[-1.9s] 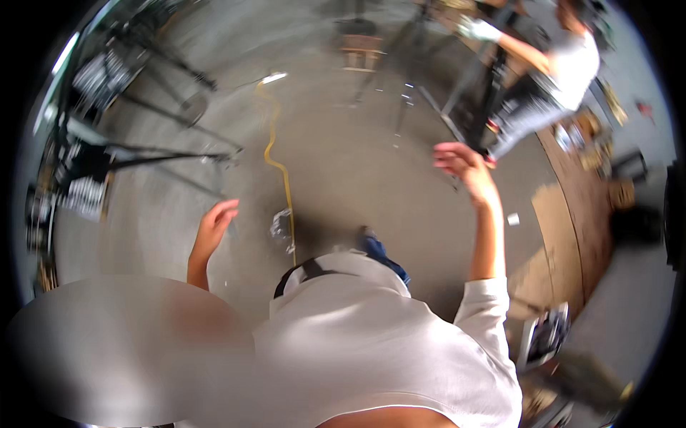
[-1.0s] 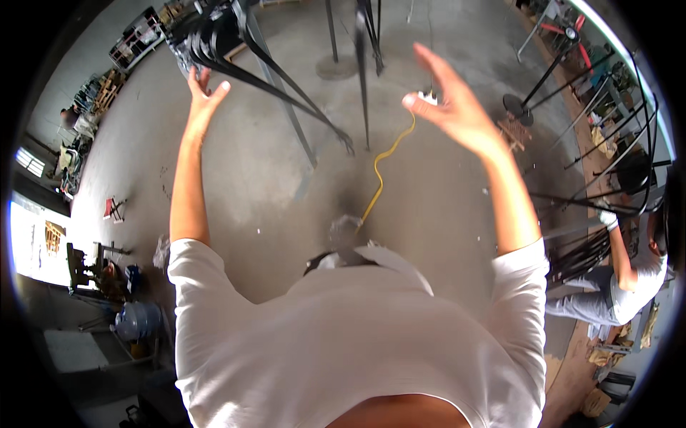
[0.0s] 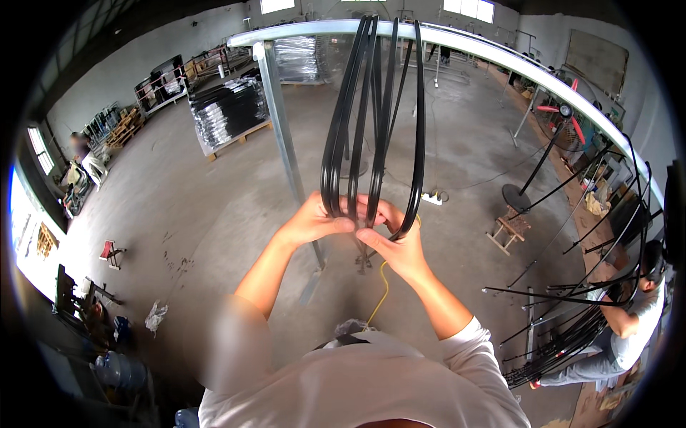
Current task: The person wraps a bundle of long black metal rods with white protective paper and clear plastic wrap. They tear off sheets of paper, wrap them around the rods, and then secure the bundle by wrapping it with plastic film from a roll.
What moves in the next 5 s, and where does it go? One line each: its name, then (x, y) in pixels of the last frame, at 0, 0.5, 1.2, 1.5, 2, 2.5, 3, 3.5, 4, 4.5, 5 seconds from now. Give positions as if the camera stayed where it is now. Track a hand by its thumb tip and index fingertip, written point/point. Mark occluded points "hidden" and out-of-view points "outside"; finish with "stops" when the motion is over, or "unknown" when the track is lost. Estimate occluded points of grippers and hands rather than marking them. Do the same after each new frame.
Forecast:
bundle of bent black metal rods: (370, 160) (377, 158) (367, 140) (357, 143) (352, 159) (379, 143) (337, 199) stops
left hand: (353, 227)/(367, 211) (378, 217)/(392, 202) (326, 166)/(368, 169) (342, 181)/(374, 180) (337, 199)/(326, 190) (331, 208)/(305, 175) (277, 317)/(277, 294) outside/(214, 426) outside outside outside
right hand: (358, 232)/(360, 198) (395, 213)/(380, 187) (382, 173)/(369, 180) (359, 205)/(354, 179) (356, 217)/(367, 167) (380, 228)/(421, 189) (285, 368)/(252, 360) outside outside outside outside

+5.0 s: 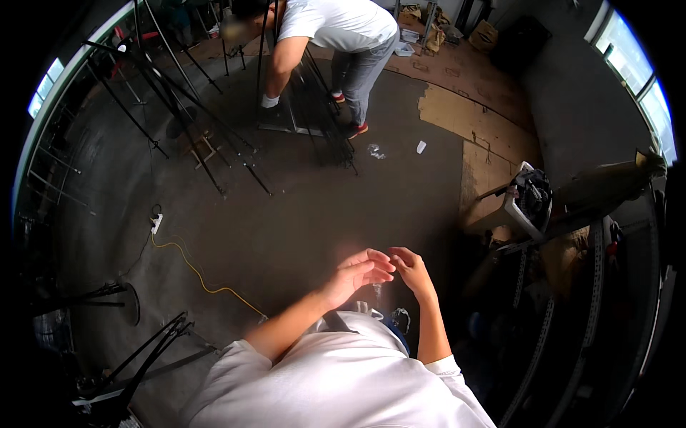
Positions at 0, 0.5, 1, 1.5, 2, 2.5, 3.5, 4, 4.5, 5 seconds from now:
open cardboard box with red lettering: hidden hidden hidden hidden hidden hidden hidden hidden (579, 179) (578, 199)
left hand: (373, 262)/(386, 260) (400, 214)/(406, 210) (434, 210)/(438, 204) (353, 354)/(350, 343) outside (348, 405)/(346, 392) (508, 235)/(509, 231) (505, 148)/(505, 149) (536, 103)/(537, 106) (545, 125)/(545, 128)
right hand: (394, 257)/(391, 250) (408, 228)/(402, 225) (420, 214)/(413, 216) (350, 291)/(349, 292) (347, 370)/(343, 368) (406, 351)/(398, 348) (520, 238)/(515, 235) (533, 167)/(528, 166) (558, 168)/(558, 171) (568, 206)/(571, 211)

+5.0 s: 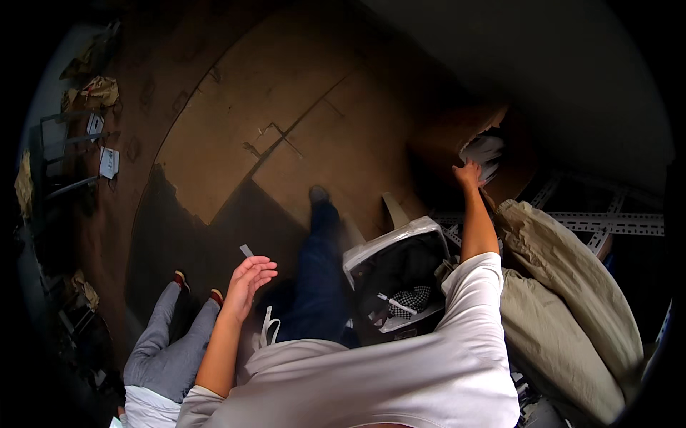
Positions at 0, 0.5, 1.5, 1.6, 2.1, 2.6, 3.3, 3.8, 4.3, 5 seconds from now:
open cardboard box with red lettering: (472, 150) (462, 142) (358, 167) (344, 173) (218, 357) outside outside outside outside outside
left hand: (259, 265)/(266, 261) (262, 240)/(270, 238) (257, 284)/(258, 277) (255, 289)/(256, 282) (280, 397)/(278, 391) (323, 414)/(318, 412) (419, 421)/(418, 420) outside outside (382, 420)/(380, 417)
right hand: (455, 168)/(467, 158) (422, 128)/(435, 126) (391, 162)/(387, 164) (384, 167)/(380, 168) (212, 324)/(207, 325) (267, 417)/(268, 420) outside outside outside outside

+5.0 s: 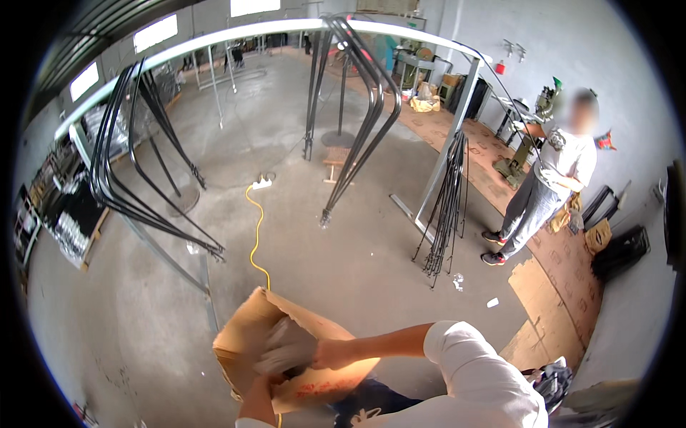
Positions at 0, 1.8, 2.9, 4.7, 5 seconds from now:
open cardboard box with red lettering: (292, 353) (373, 345) stops
white protective paper sheet: hidden (453, 377) outside hidden outside
left hand: (286, 375)/(286, 372) (396, 389)/(409, 380) outside outside outside
right hand: (330, 363)/(326, 363) outside unknown

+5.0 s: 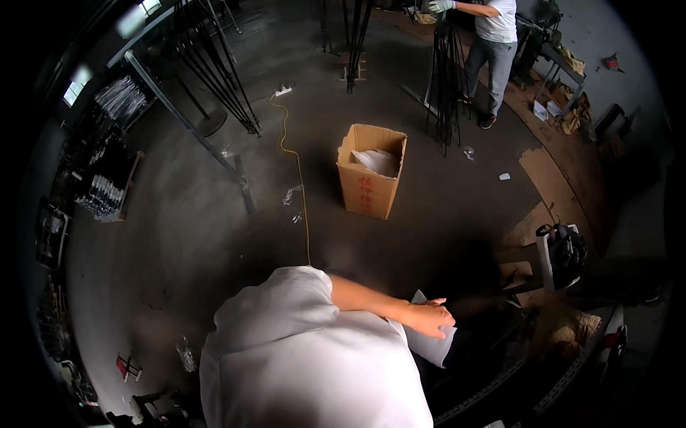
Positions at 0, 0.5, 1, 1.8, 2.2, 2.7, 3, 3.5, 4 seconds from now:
bundle of bent black metal rods: (209, 64) (209, 64) (209, 64) (209, 64) (209, 64) (209, 64) (209, 64) (209, 64) (243, 39)
white protective paper sheet: (431, 337) (332, 261) (247, 191) (203, 102) (184, 115) (175, 107) (175, 104) (193, 101) (197, 66)
roll of clear plastic film: hidden (348, 223) (248, 153) (176, 74) (152, 64) (144, 13) (147, 16) (143, 21) (143, 21)
left hand: (439, 337)/(442, 328) (325, 240)/(327, 231) (244, 180)/(244, 177) (180, 104)/(177, 100) (166, 113)/(161, 116) (166, 107)/(161, 110) (169, 104)/(165, 105) (193, 95)/(194, 91) (204, 66)/(199, 55)
right hand: (513, 425)/(518, 425) (363, 220)/(374, 202) (257, 144)/(272, 130) (177, 73)/(179, 69) (150, 65)/(158, 61) (142, 19)/(147, 8) (142, 23)/(144, 14) (163, 92)/(159, 92) (222, 49)/(253, 34)

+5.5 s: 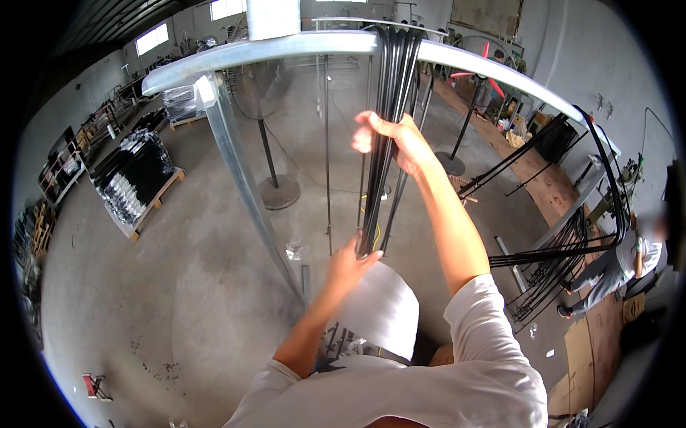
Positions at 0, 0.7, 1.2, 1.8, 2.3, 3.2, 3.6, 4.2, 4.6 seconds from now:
bundle of bent black metal rods: (384, 150) (379, 228) (383, 264) (382, 294) (384, 304) (372, 223) (370, 228) (380, 318) (384, 325)
white protective paper sheet: (377, 310) (362, 335) (374, 359) (379, 375) (374, 389) (378, 385) (381, 380) (389, 391) (390, 392)
left hand: (380, 253)/(362, 236) (369, 296)/(369, 289) (359, 335)/(352, 318) (371, 329)/(364, 303) (377, 335)/(373, 332) (375, 343)/(374, 341) (364, 347)/(365, 341) (384, 357)/(384, 351) (387, 360)/(389, 356)
right hand: (371, 113)/(365, 122) (373, 258)/(367, 250) (384, 295)/(382, 282) (407, 369)/(402, 364) (375, 354)/(392, 349) (380, 354)/(387, 354) (395, 353)/(401, 352) (385, 358)/(386, 352) (390, 353)/(388, 356)

